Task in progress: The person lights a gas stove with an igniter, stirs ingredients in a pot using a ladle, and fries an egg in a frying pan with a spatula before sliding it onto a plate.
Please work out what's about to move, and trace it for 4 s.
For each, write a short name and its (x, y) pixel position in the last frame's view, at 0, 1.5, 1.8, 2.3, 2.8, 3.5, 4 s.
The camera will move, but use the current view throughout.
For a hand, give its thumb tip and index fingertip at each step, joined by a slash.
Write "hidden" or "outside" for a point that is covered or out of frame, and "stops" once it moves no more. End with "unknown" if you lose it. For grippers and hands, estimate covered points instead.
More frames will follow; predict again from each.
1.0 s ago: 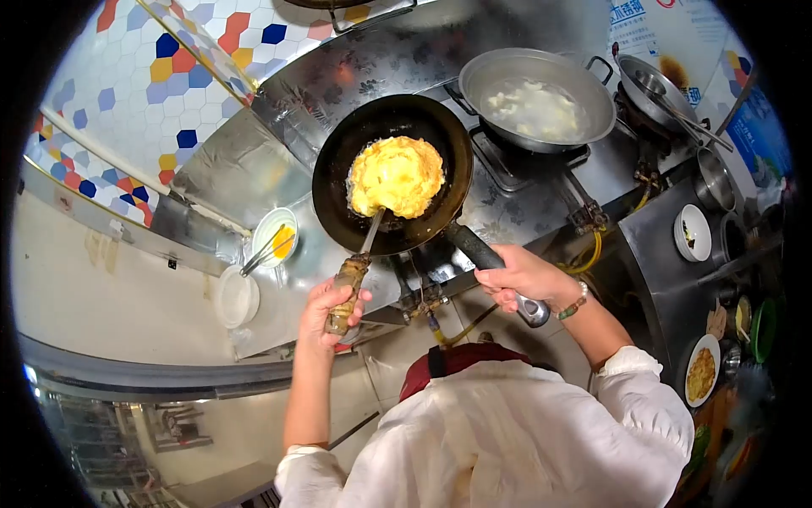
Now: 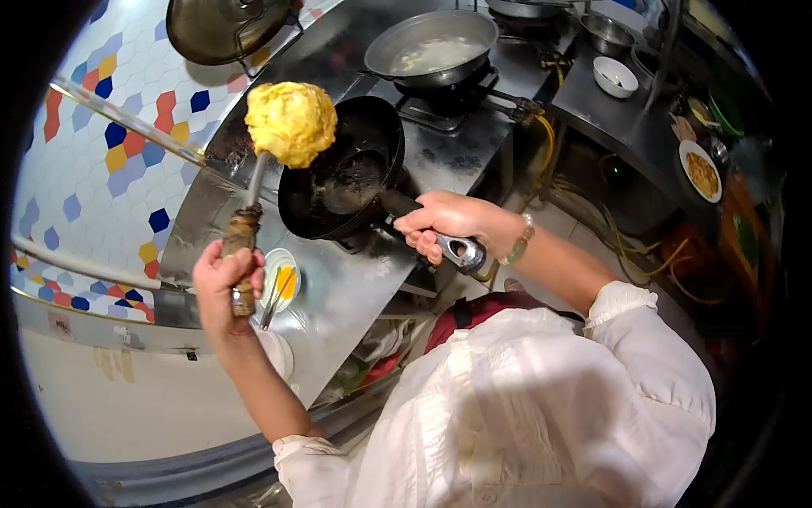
black frying pan: (345, 171) (463, 159) (596, 126) (725, 164) (749, 221) (763, 257) (764, 255)
metal spatula with wooden handle: (252, 201) (326, 192) (444, 127) (685, 135) (724, 134) (708, 161) (711, 152)
fluffy yellow fried egg: (291, 123) (410, 113) (556, 77) (736, 136) (758, 143) (737, 169) (741, 174)
left hand: (244, 251)/(238, 241) (299, 230)/(302, 221) (421, 175)/(406, 154) (679, 149)/(669, 140) (716, 137)/(711, 134) (704, 162)/(699, 164) (710, 143)/(706, 145)
right hand: (397, 227)/(426, 235) (486, 234)/(509, 247) (614, 218)/(624, 238) (727, 232)/(728, 237) (740, 287)/(738, 295) (749, 323)/(746, 320) (752, 313)/(747, 315)

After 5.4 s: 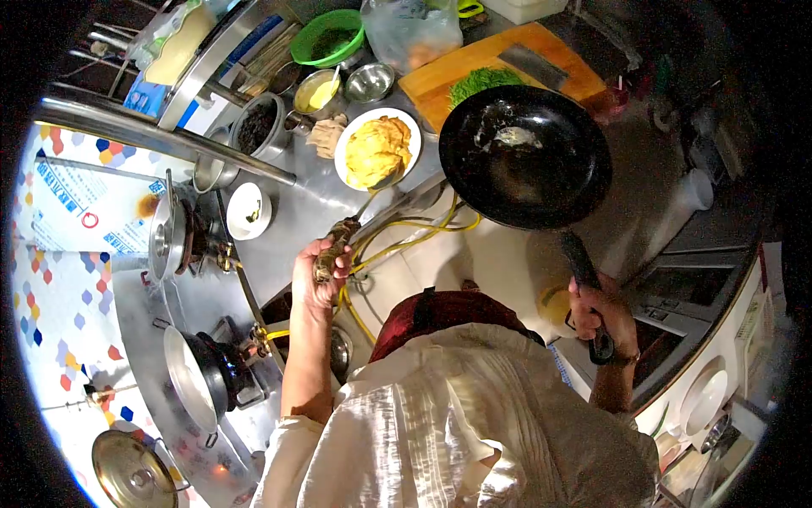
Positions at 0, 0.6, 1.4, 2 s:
black frying pan: (525, 159) (520, 155) (481, 170) (425, 188)
metal spatula with wooden handle: (354, 221) (352, 205) (348, 194) (336, 188)
left hand: (324, 240)/(330, 239) (345, 243)/(346, 226) (322, 242)/(323, 227) (323, 208)/(311, 216)
right hand: (580, 293)/(574, 287) (579, 289)/(572, 287) (531, 309)/(528, 303) (489, 313)/(490, 310)

